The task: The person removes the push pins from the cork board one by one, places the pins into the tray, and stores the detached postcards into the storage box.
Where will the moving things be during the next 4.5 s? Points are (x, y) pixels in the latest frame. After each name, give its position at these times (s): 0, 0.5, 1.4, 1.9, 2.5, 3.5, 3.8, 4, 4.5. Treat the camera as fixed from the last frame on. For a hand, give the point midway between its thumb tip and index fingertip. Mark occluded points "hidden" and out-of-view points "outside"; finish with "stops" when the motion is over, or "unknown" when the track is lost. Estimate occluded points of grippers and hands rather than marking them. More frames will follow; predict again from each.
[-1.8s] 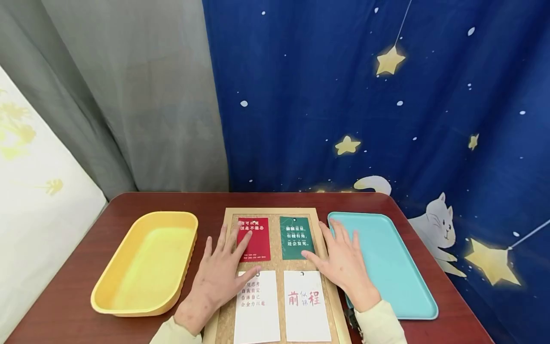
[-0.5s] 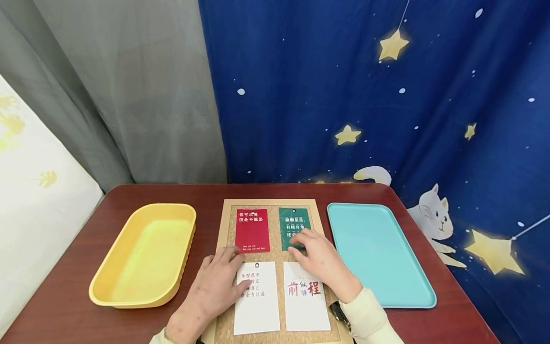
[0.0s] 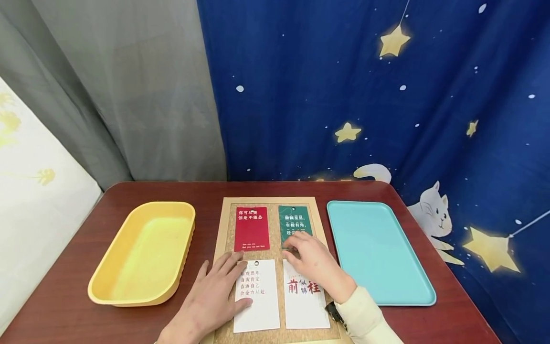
left hand: (244, 282) (243, 290) (244, 298) unknown
right hand: (277, 253) (273, 256) (262, 258) (258, 263) (254, 267) stops

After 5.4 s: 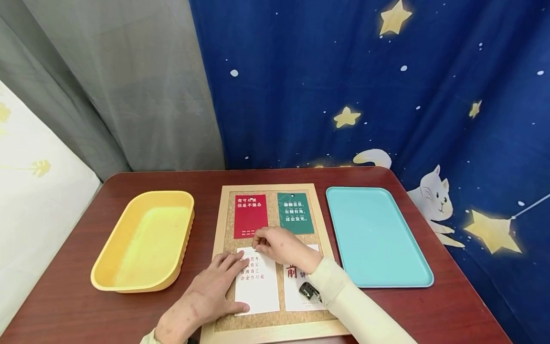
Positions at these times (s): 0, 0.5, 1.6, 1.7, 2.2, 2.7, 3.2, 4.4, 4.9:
small metal push pin: (255, 249) (256, 249) (256, 249) (256, 249) (256, 250) (257, 246) (266, 240) (294, 229) (306, 226)
right hand: (250, 250) (251, 249) (251, 249) (252, 249) (253, 250) (254, 246) (263, 240) (291, 229) (302, 225)

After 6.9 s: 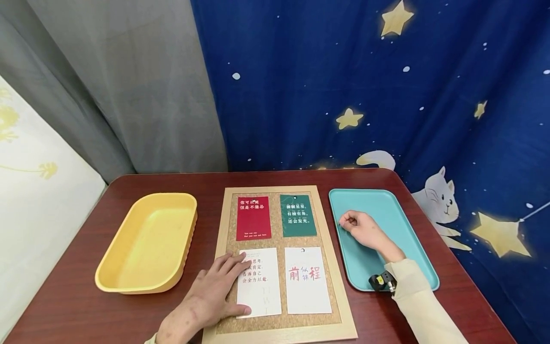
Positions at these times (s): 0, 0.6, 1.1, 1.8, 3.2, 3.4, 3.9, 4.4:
right hand: (337, 223) (342, 225) (343, 227) (342, 222) (316, 229) stops

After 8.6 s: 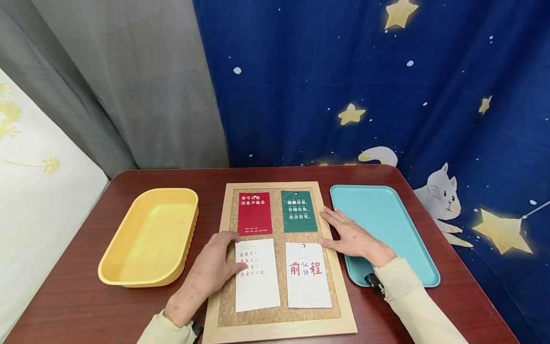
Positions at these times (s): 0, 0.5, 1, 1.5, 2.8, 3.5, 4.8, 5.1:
white postcard with lines of small red text: (257, 274) (256, 270) (254, 264) (249, 257) (238, 239) (220, 231) (185, 226) (180, 226)
left hand: (237, 252) (236, 249) (237, 244) (233, 235) (220, 219) (205, 212) (167, 205) (162, 206)

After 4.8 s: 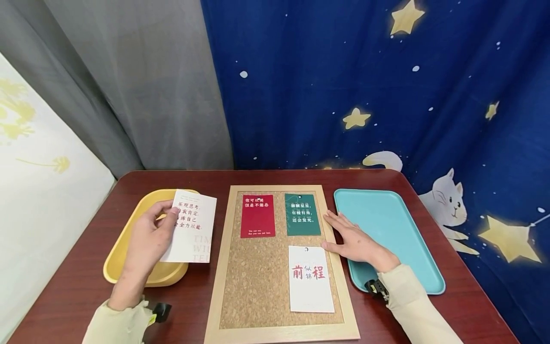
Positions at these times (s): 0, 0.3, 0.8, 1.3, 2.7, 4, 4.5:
white postcard with lines of small red text: (189, 226) (185, 227) (178, 228) (170, 231) (161, 237) (162, 242) (163, 242)
left hand: (172, 206) (167, 206) (159, 207) (148, 208) (138, 212) (147, 221) (151, 230)

